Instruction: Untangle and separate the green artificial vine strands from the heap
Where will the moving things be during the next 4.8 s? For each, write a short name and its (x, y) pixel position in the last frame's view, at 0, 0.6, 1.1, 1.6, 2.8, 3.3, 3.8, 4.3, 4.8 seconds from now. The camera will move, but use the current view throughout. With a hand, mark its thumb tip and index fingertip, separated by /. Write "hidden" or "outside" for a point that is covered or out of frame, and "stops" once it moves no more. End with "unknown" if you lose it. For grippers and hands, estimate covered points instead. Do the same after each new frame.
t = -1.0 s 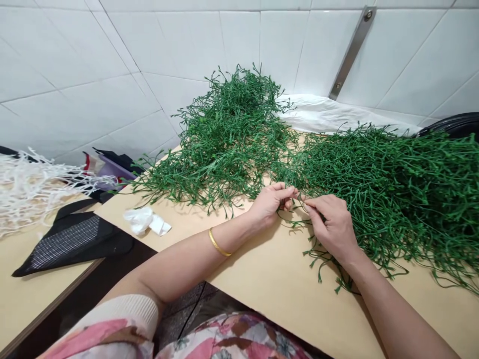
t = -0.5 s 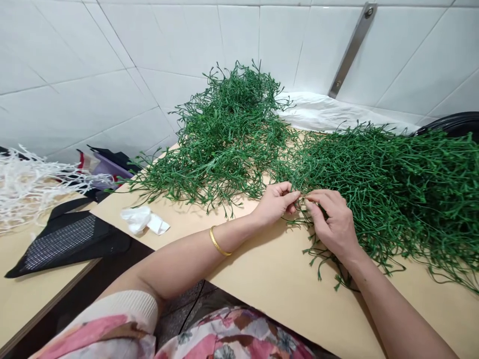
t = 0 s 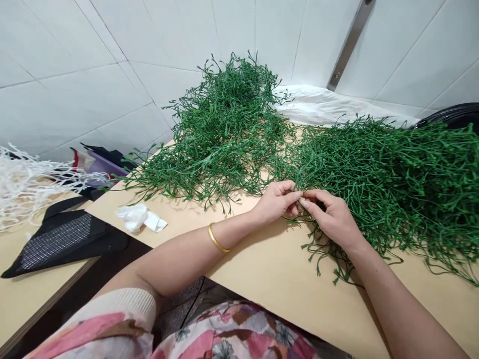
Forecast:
green artificial vine sprig: (299, 202) (298, 200) (298, 202) (290, 198) (297, 202) (306, 199) (299, 203) stops
left hand: (304, 193)/(295, 201) (301, 190)/(293, 196) (300, 191)/(293, 197) (290, 179)/(285, 182) (297, 188)/(289, 191) (304, 198)/(296, 199) (302, 194)/(295, 197) (304, 193)/(301, 194) (304, 190)/(293, 195)
right hand: (304, 202)/(299, 200) (306, 207)/(297, 194) (302, 204)/(295, 201) (305, 203)/(302, 213) (305, 202)/(313, 206) (324, 192)/(326, 193) (306, 202)/(303, 199) (307, 196)/(301, 197) (301, 199)/(298, 208)

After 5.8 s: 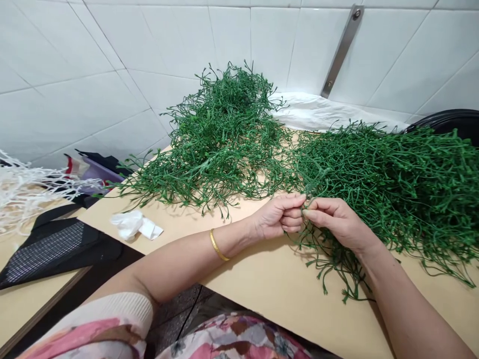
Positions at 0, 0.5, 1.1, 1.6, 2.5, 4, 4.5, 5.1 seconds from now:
green artificial vine sprig: (304, 209) (299, 217) (291, 205) (299, 203) (297, 210) (296, 214) (295, 210) (300, 209)
left hand: (308, 201)/(292, 207) (301, 197)/(294, 206) (298, 191)/(288, 197) (298, 195)/(294, 195) (299, 203)/(291, 201) (301, 199)/(290, 201) (301, 198)/(292, 195) (304, 205)/(295, 203)
right hand: (307, 214)/(316, 226) (298, 222)/(314, 233) (310, 203)/(312, 200) (317, 195)/(319, 205) (302, 207)/(299, 205) (298, 218)/(297, 229) (301, 213)/(297, 215) (310, 200)/(306, 197)

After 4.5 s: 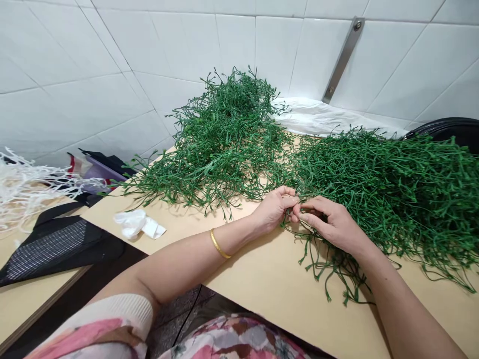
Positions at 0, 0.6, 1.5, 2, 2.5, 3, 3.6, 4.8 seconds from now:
left hand: (303, 201)/(294, 197) (306, 207)/(297, 205) (302, 209)/(297, 206) (306, 208)/(295, 205) (301, 208)/(300, 202) (303, 214)/(298, 209) (308, 214)/(298, 212) (303, 202)/(293, 204)
right hand: (303, 215)/(299, 217) (312, 203)/(308, 199) (323, 202)/(314, 200) (303, 213)/(304, 203) (308, 211)/(298, 205) (307, 212)/(299, 208) (305, 208)/(304, 218) (301, 206)/(300, 211)

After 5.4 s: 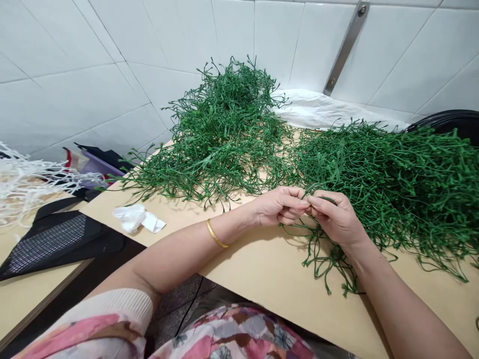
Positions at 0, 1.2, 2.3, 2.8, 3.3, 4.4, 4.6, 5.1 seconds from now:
green artificial vine sprig: (308, 202) (302, 132) hidden hidden hidden hidden hidden hidden
green artificial vine sprig: hidden hidden (325, 218) (306, 217) (305, 219) (298, 211) stops
left hand: (313, 207)/(300, 205) (289, 147)/(303, 152) (313, 208)/(327, 216) (306, 208)/(305, 203) (312, 199)/(305, 197) (300, 191)/(295, 188) (301, 192)/(300, 187) (304, 190)/(296, 193)
right hand: (310, 199)/(319, 215) (311, 217)/(309, 213) (376, 180)/(352, 185) (322, 199)/(319, 195) (324, 196)/(317, 193) (316, 204)/(305, 195) (315, 201)/(306, 192) (320, 198)/(314, 190)

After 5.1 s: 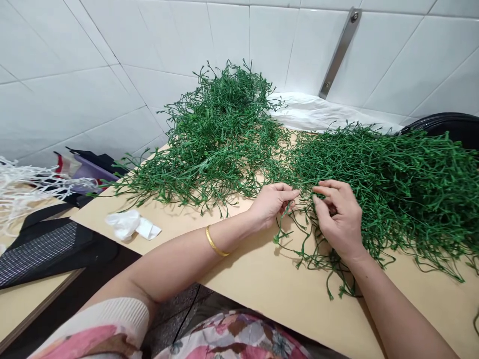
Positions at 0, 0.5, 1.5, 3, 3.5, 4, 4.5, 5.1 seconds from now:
left hand: (302, 193)/(293, 196) (302, 193)/(299, 199) (307, 196)/(302, 200) (292, 187)/(293, 191) (300, 194)/(298, 198) (299, 203)/(296, 198) (301, 201)/(297, 201) (303, 202)/(297, 200)
right hand: (317, 201)/(311, 193) (306, 204)/(301, 198) (307, 201)/(306, 201) (294, 214)/(300, 227) (311, 203)/(306, 203) (309, 208)/(299, 203) (308, 205)/(304, 204) (313, 204)/(307, 203)

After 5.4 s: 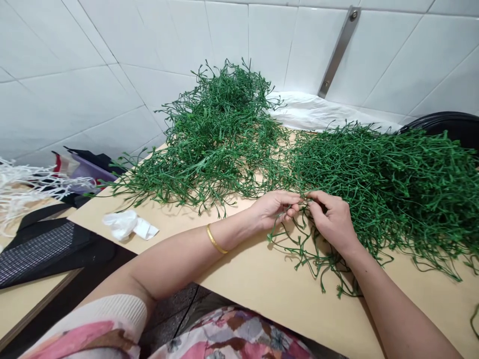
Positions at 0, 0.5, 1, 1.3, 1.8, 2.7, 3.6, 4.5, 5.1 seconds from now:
left hand: (300, 202)/(301, 199) (300, 197)/(296, 200) (300, 191)/(291, 196) (297, 191)/(290, 194) (296, 196)/(294, 194) (298, 198)/(294, 198) (304, 203)/(298, 203) (304, 216)/(295, 212) (303, 207)/(299, 203)
right hand: (312, 202)/(303, 203) (302, 206)/(301, 211) (305, 209)/(306, 218) (298, 215)/(298, 214) (320, 197)/(322, 200) (326, 198)/(320, 186) (303, 207)/(298, 199) (302, 206)/(312, 219) (319, 193)/(320, 196)

